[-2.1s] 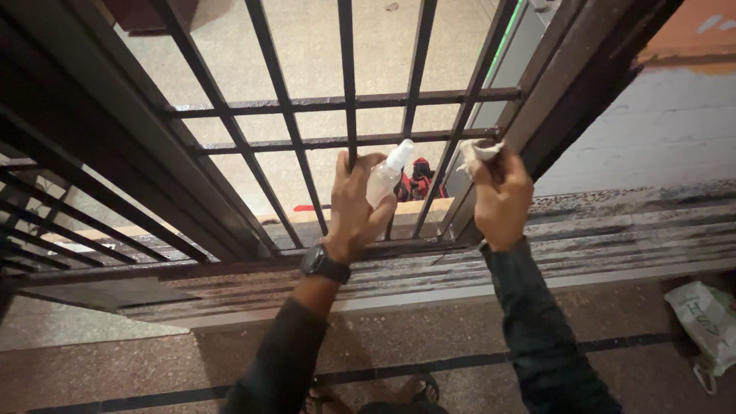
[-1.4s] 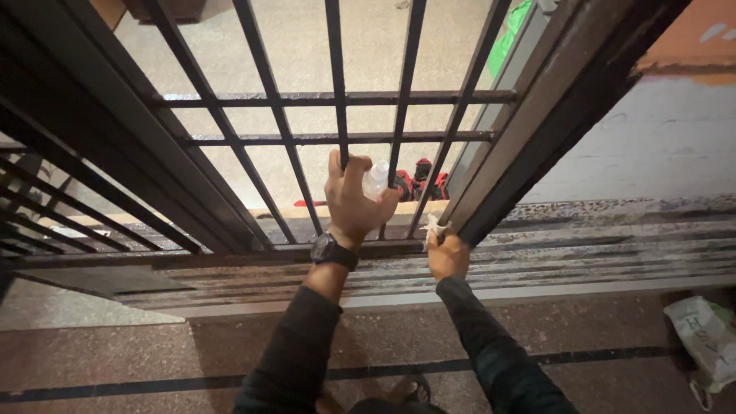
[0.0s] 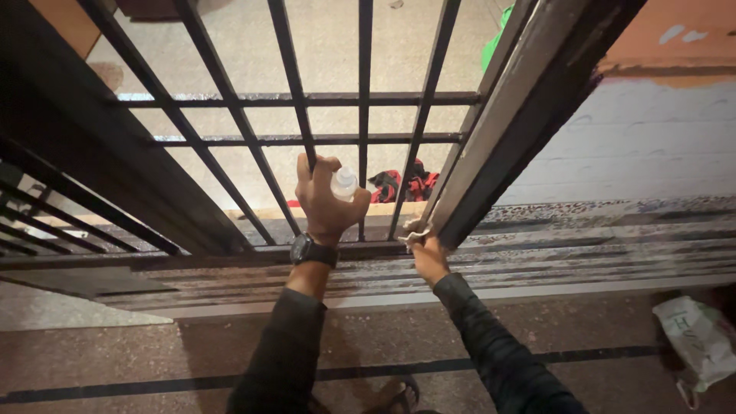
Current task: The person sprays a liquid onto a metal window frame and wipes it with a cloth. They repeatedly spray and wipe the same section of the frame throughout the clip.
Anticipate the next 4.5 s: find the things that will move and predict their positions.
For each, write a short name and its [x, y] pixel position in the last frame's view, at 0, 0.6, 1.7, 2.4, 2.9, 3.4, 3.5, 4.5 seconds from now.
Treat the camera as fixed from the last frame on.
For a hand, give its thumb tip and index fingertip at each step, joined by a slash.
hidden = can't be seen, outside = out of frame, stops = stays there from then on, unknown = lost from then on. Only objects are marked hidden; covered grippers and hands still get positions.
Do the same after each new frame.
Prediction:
small clear spray bottle with white nozzle: [344, 189] [343, 189] [339, 187] [342, 187] [309, 236] [322, 245] [330, 246] [356, 248]
crumpled off-white cloth: [415, 232] [462, 138] [408, 236] [409, 236] [408, 254] [412, 250] [410, 252] [393, 254]
left hand: [354, 183]/[338, 166] [350, 185]/[337, 168] [349, 181]/[335, 167] [351, 181]/[338, 165] [325, 234]/[306, 212] [336, 254]/[329, 236] [343, 255]/[336, 237] [373, 253]/[365, 248]
right hand: [410, 238]/[408, 226] [451, 153]/[466, 120] [408, 249]/[411, 233] [400, 245]/[408, 225] [406, 251]/[415, 238] [406, 258]/[418, 238] [406, 261]/[416, 241] [401, 252]/[391, 248]

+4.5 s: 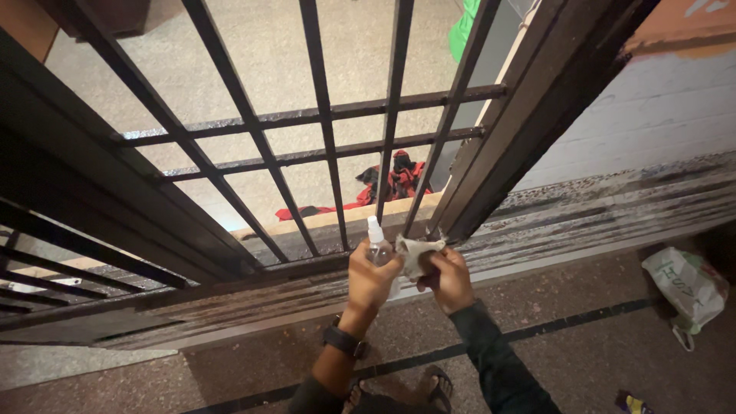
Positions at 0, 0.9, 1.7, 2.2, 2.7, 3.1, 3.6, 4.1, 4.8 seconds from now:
small clear spray bottle with white nozzle: [382, 254] [384, 255] [443, 261] [472, 195] [488, 152] [487, 139] [472, 164] [471, 186] [461, 182]
crumpled off-white cloth: [419, 254] [407, 244] [368, 237] [395, 264] [387, 262] stops
left hand: [401, 256]/[390, 252] [400, 258]/[404, 235] [392, 256]/[374, 226] [401, 263]/[403, 255] [394, 264]/[398, 255] stops
right hand: [427, 251]/[416, 248] [423, 245]/[413, 237] [453, 243]/[435, 229] [458, 186]/[498, 132] [460, 147]/[497, 98] [461, 139]/[487, 77] [433, 156]/[476, 92] [500, 141]/[475, 144] [446, 161]/[483, 116]

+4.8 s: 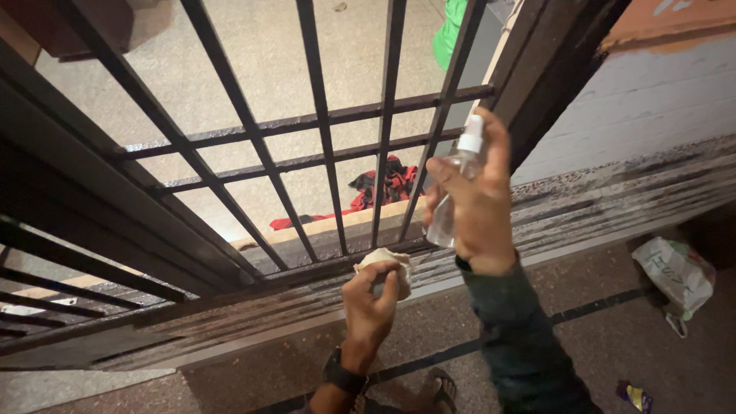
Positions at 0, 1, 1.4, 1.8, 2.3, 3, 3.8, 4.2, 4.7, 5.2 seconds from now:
small clear spray bottle with white nozzle: [455, 182] [454, 194] [454, 162] [439, 192] [463, 177] [448, 185] [468, 177] [472, 176] [479, 187] [497, 158]
right hand: [440, 163]/[473, 118] [428, 182]/[461, 132] [421, 156]/[458, 107] [418, 188]/[429, 147] [449, 157]/[459, 107] [433, 173]/[457, 118] [446, 169]/[456, 114] [450, 174]/[478, 126] [461, 178]/[488, 136] [481, 150]/[505, 109]

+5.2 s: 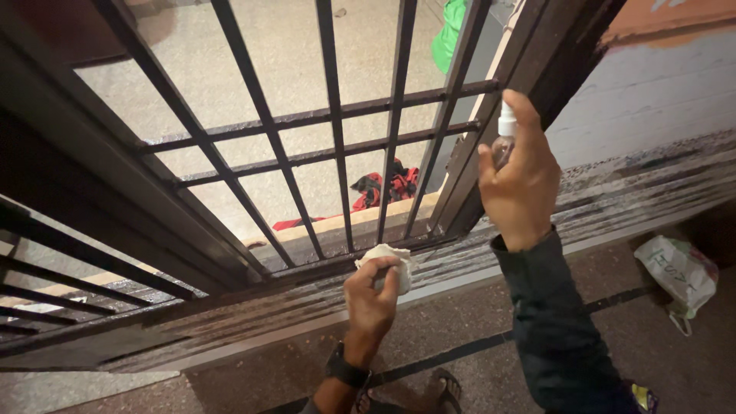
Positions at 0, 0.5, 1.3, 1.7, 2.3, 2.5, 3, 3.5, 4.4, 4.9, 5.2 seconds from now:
small clear spray bottle with white nozzle: [503, 151] [457, 199] [449, 211] [446, 219] [440, 229] [439, 232] [437, 241] [433, 250] [432, 240] [438, 207] [449, 165]
right hand: [486, 144]/[510, 102] [433, 196]/[456, 145] [422, 208]/[440, 162] [420, 215]/[438, 171] [418, 226]/[429, 186] [416, 231]/[427, 190] [415, 240]/[426, 201] [413, 249]/[423, 215] [422, 237]/[438, 202] [410, 199]/[429, 203] [429, 142]/[457, 184]

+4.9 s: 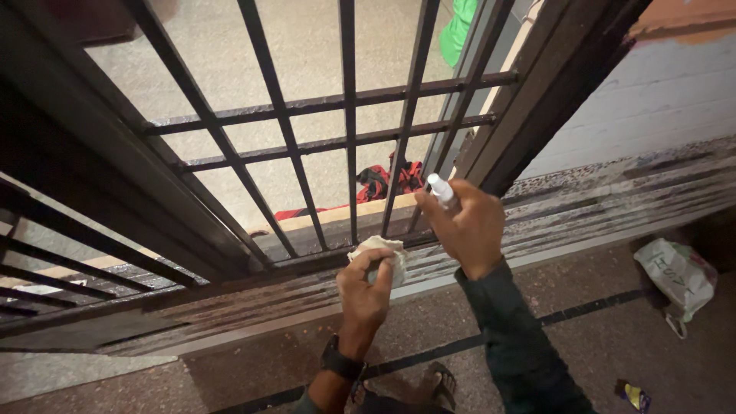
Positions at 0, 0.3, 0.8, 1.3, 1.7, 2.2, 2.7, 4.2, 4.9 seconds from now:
small clear spray bottle with white nozzle: [447, 201] [462, 158] [472, 132] [462, 165] [454, 179] [441, 208] [430, 222] [436, 234] [430, 248]
right hand: [419, 192]/[438, 197] [442, 135]/[468, 179] [443, 107]/[477, 155] [435, 147]/[465, 176] [429, 160]/[457, 193] [416, 192]/[435, 217] [410, 210]/[429, 230] [437, 191]/[426, 218] [443, 230]/[426, 232]

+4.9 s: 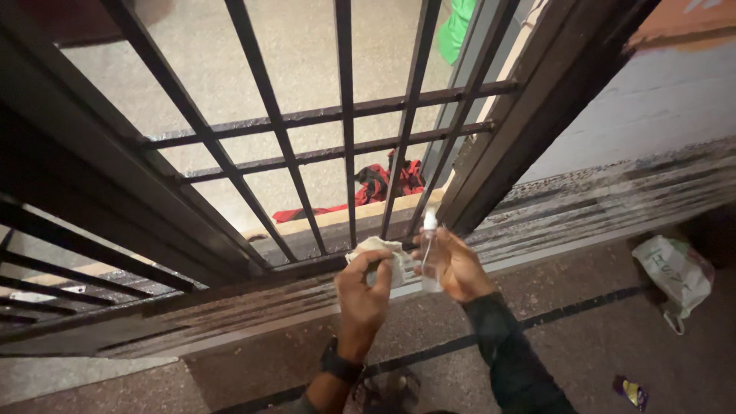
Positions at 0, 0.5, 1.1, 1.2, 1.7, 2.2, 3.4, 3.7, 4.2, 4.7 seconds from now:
small clear spray bottle with white nozzle: [430, 251] [463, 239] [472, 184] [471, 184] [468, 190] [462, 209] [432, 252] [406, 264] [414, 276] [372, 261]
crumpled off-white cloth: [377, 256] [306, 220] [334, 173] [334, 173] [335, 175] [334, 175] [368, 240] [397, 236] [419, 235] [467, 213]
left hand: [383, 261]/[387, 253] [356, 226]/[317, 205] [353, 177]/[351, 171] [352, 177]/[350, 173] [354, 177]/[351, 171] [354, 178]/[350, 173] [387, 250]/[379, 234] [414, 256]/[410, 234] [419, 264]/[423, 248] [382, 238]/[383, 243]
right hand: [444, 233]/[427, 235] [469, 226]/[458, 181] [455, 192]/[450, 128] [453, 193]/[448, 138] [452, 198]/[447, 140] [440, 216]/[442, 162] [421, 251]/[440, 223] [394, 282]/[409, 241] [449, 245]/[444, 213] [479, 217]/[470, 202]

